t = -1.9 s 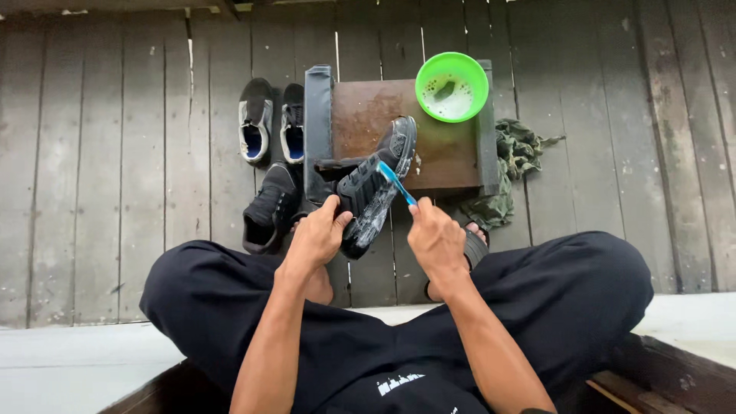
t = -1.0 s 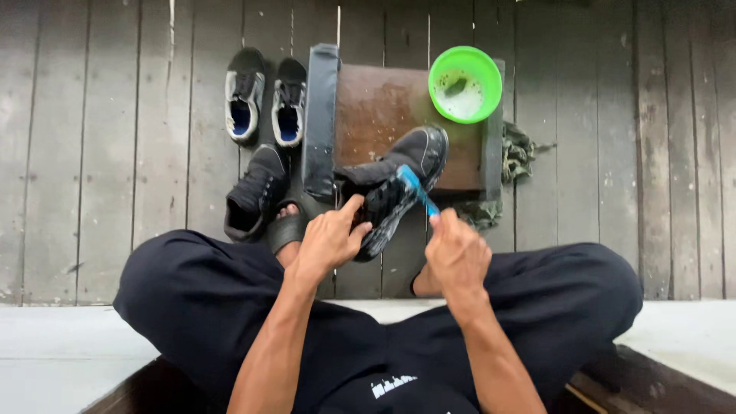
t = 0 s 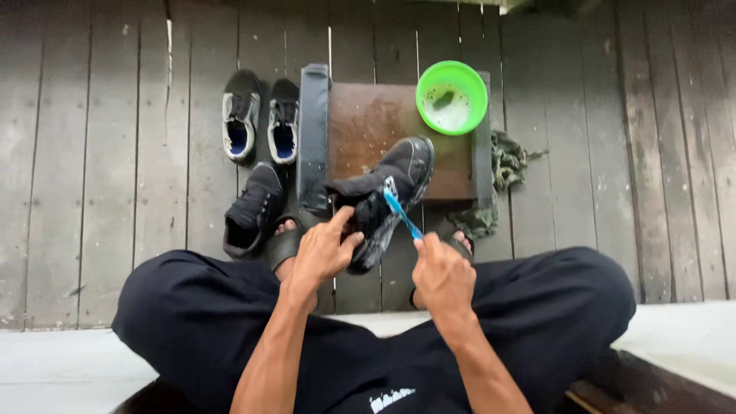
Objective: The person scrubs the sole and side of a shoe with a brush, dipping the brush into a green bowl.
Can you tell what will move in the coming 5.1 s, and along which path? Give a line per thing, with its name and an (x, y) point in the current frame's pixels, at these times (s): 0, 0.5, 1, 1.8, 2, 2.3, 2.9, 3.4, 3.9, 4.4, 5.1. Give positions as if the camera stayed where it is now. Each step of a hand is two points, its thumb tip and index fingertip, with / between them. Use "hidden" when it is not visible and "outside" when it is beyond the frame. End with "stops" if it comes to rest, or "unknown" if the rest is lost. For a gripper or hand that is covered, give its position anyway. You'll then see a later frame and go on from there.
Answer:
black soapy sneaker: (385, 201) (384, 198) (381, 197) (382, 197) (381, 195) (378, 197) (379, 195) (375, 194) (377, 196) (376, 195) (374, 191)
blue toothbrush: (403, 214) (397, 214) (389, 216) (393, 205) (387, 210) (381, 210) (376, 217) (371, 228) (366, 215) (374, 233) (377, 241)
right hand: (416, 242)/(427, 254) (410, 239)/(417, 251) (402, 243)/(412, 252) (409, 233)/(410, 246) (398, 239)/(402, 250) (395, 234)/(394, 248) (389, 242)/(391, 254) (389, 252)/(390, 266) (381, 238)/(386, 253) (391, 257)/(395, 270) (393, 263)/(396, 276)

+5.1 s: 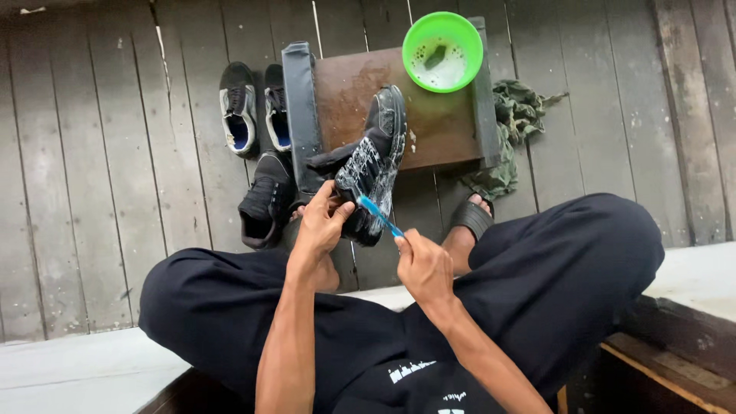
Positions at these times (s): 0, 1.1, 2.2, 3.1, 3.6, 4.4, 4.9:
black soapy sneaker: (371, 166) (372, 167) (371, 168) (375, 168) (378, 168) (382, 169) (389, 171)
blue toothbrush: (382, 216) (378, 177) (389, 190) (389, 169) (394, 166) (392, 183) (400, 173)
right hand: (400, 236)/(405, 249) (396, 202)/(399, 215) (402, 217)/(407, 228) (405, 195)/(407, 206) (411, 192)/(412, 203) (413, 197)/(430, 214) (426, 174)/(434, 184)

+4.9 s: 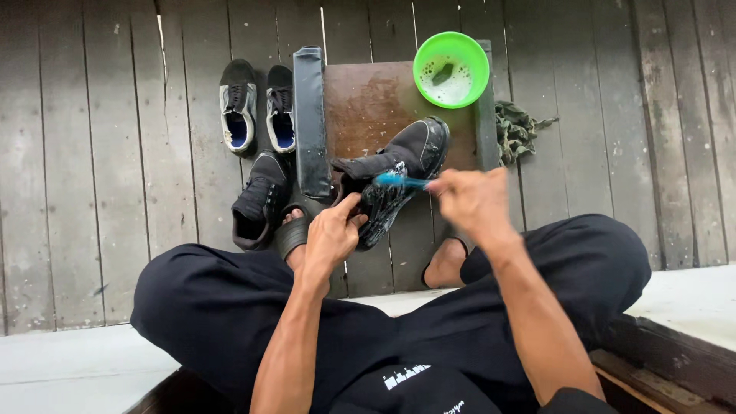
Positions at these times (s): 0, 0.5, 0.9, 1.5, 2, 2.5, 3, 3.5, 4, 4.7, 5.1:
black soapy sneaker: (393, 179) (393, 178) (395, 178) (394, 178) (390, 178) (390, 177) (388, 177) (380, 174) (376, 172) (375, 177) (372, 183)
blue toothbrush: (406, 182) (398, 188) (397, 190) (426, 174) (415, 181) (398, 197) (427, 171) (398, 223) (411, 197) (391, 235) (400, 224)
left hand: (363, 215)/(361, 201) (364, 216)/(364, 202) (366, 214)/(366, 200) (365, 216)/(364, 202) (363, 215)/(363, 200) (365, 216)/(367, 202) (362, 214)/(363, 200) (358, 200)/(360, 190) (354, 200)/(357, 186) (359, 197)/(357, 191) (358, 201)/(358, 194)
right hand: (431, 185)/(438, 195) (423, 185)/(436, 198) (418, 188)/(436, 199) (450, 181)/(461, 195) (437, 181)/(448, 194) (418, 192)/(435, 200) (450, 180)/(464, 192) (420, 225)/(429, 242) (430, 208)/(442, 222) (418, 234)/(432, 244) (428, 224)/(445, 231)

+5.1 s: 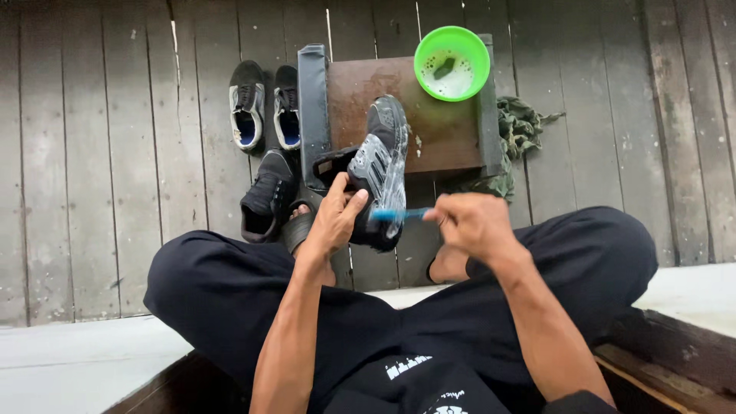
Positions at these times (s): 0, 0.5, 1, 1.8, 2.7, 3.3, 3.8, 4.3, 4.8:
black soapy sneaker: (375, 175) (380, 183) (383, 185) (386, 188) (387, 196) (386, 194) (379, 196) stops
blue toothbrush: (401, 214) (393, 226) (396, 223) (415, 222) (405, 228) (402, 237) (401, 217) (412, 198) (403, 204)
left hand: (361, 193)/(361, 186) (359, 196)/(367, 175) (364, 198)/(372, 170) (375, 205)/(377, 167) (378, 207)/(374, 164) (378, 207)/(373, 162) (364, 197)/(367, 166) (361, 199)/(371, 170) (364, 196)/(373, 169)
right hand: (429, 213)/(446, 220) (417, 217)/(434, 221) (420, 212)/(436, 213) (439, 199)/(451, 195) (430, 198)/(440, 191) (415, 206)/(429, 193) (420, 192)/(435, 185) (435, 180)/(449, 178) (428, 187)/(441, 187)

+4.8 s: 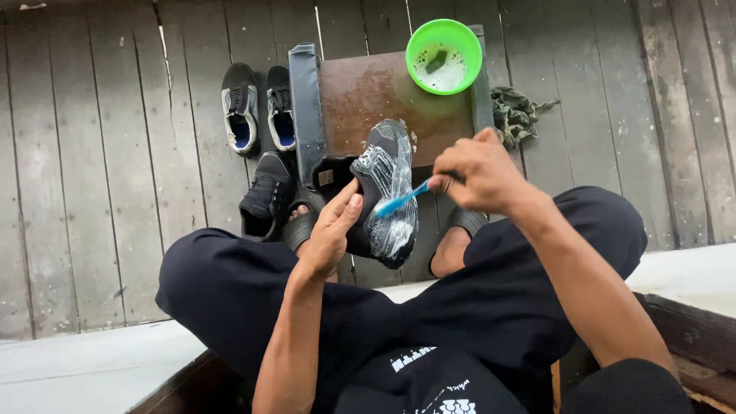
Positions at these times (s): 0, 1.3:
black soapy sneaker: (379, 194) (364, 178)
blue toothbrush: (404, 199) (395, 186)
left hand: (364, 193)/(372, 166) (346, 179)/(357, 184)
right hand: (427, 181)/(441, 181) (420, 201)/(428, 214)

